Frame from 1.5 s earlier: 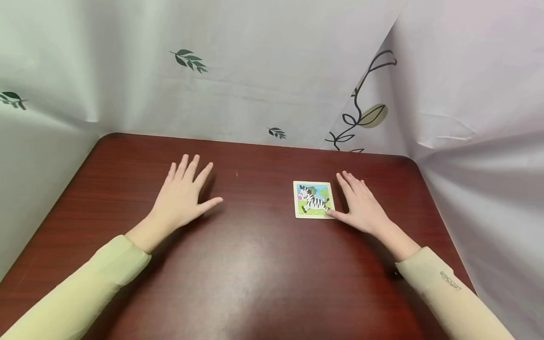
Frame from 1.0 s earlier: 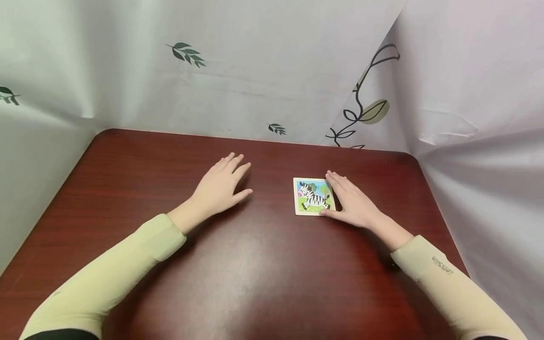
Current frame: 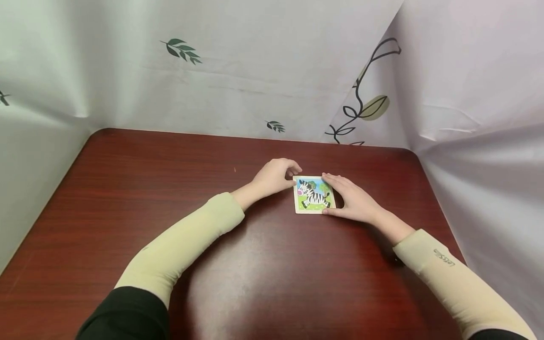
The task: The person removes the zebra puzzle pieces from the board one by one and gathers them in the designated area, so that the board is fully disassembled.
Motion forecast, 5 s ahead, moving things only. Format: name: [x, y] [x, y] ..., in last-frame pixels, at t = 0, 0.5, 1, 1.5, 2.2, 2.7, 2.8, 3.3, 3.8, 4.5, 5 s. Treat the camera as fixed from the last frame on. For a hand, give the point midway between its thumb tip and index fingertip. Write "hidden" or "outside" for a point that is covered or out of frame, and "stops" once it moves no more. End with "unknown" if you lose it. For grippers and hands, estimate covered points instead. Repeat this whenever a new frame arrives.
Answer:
blue puzzle piece with zebra ears: [303, 183] [303, 183] [302, 182] [303, 182] [302, 182] [303, 182] [302, 182] [303, 181] [303, 180] [284, 176] [249, 177]
left hand: [295, 178] [300, 182] [301, 184] [301, 184] [301, 183] [301, 184] [301, 183] [301, 184] [301, 182] [282, 171] [245, 171]

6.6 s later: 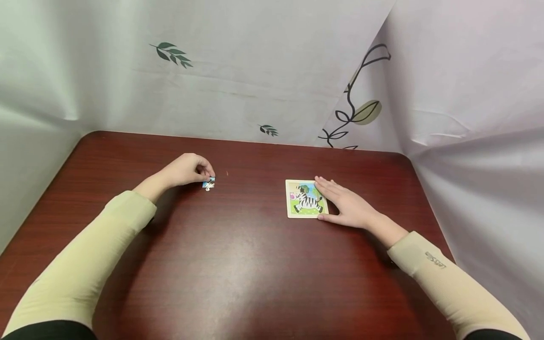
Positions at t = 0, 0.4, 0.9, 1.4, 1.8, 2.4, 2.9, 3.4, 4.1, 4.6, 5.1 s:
left hand: [205, 178] [206, 176] [234, 169] [265, 170] [283, 174] [296, 185] [298, 187] [299, 187] [300, 187] [301, 183] [295, 181]

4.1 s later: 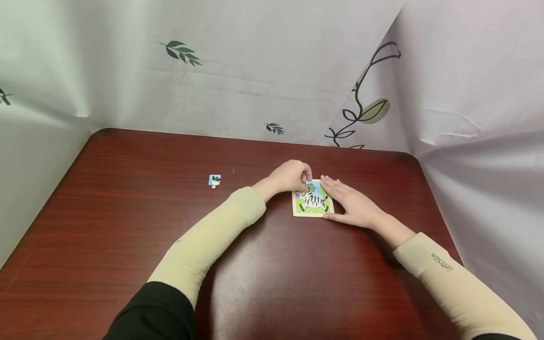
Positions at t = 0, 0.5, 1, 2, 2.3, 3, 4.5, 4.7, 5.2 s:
blue puzzle piece with dark green tree: [311, 186] [311, 186] [305, 184] [257, 178] [248, 179] [243, 180] stops
left hand: [306, 186] [307, 182] [301, 179] [250, 175] [239, 175] [234, 176] [232, 178] [233, 178] [237, 173]

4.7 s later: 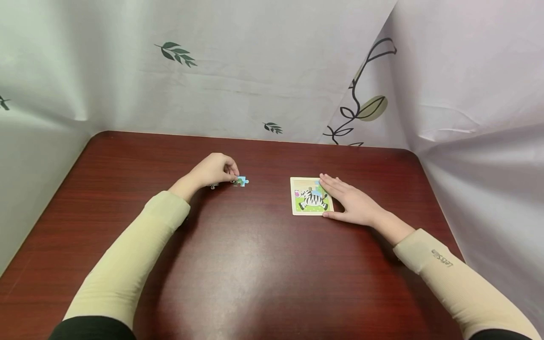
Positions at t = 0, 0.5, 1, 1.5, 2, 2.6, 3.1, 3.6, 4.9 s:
left hand: [231, 178] [236, 173] [268, 172] [298, 178] [311, 182] stops

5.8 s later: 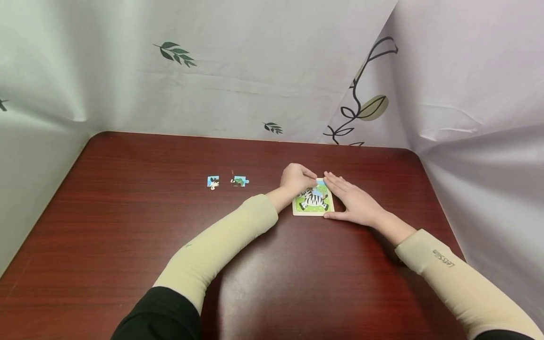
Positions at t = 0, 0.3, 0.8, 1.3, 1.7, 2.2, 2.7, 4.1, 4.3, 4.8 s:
blue and light green corner puzzle piece: [321, 186] [322, 186] [322, 186] [322, 186] [322, 185] [321, 185] [322, 185] [296, 183] [284, 182] [268, 181]
left hand: [314, 181] [315, 181] [316, 182] [316, 181] [315, 182] [317, 183] [318, 185] [293, 176] [281, 176] [263, 175]

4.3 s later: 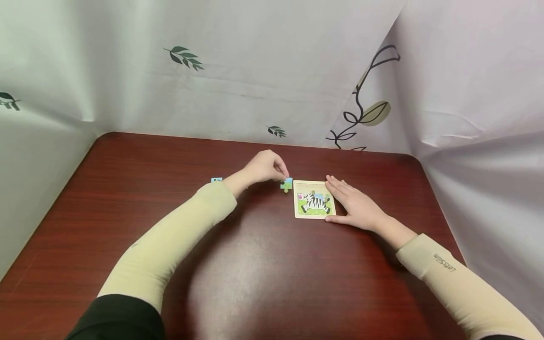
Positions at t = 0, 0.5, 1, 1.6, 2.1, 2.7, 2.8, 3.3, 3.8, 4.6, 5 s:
blue and light green corner puzzle piece: [287, 184] [272, 183] [270, 182] [269, 183] [266, 180] stops
left hand: [284, 178] [266, 177] [264, 177] [263, 179] [266, 175] [292, 187] [294, 189] [300, 192] [300, 194] stops

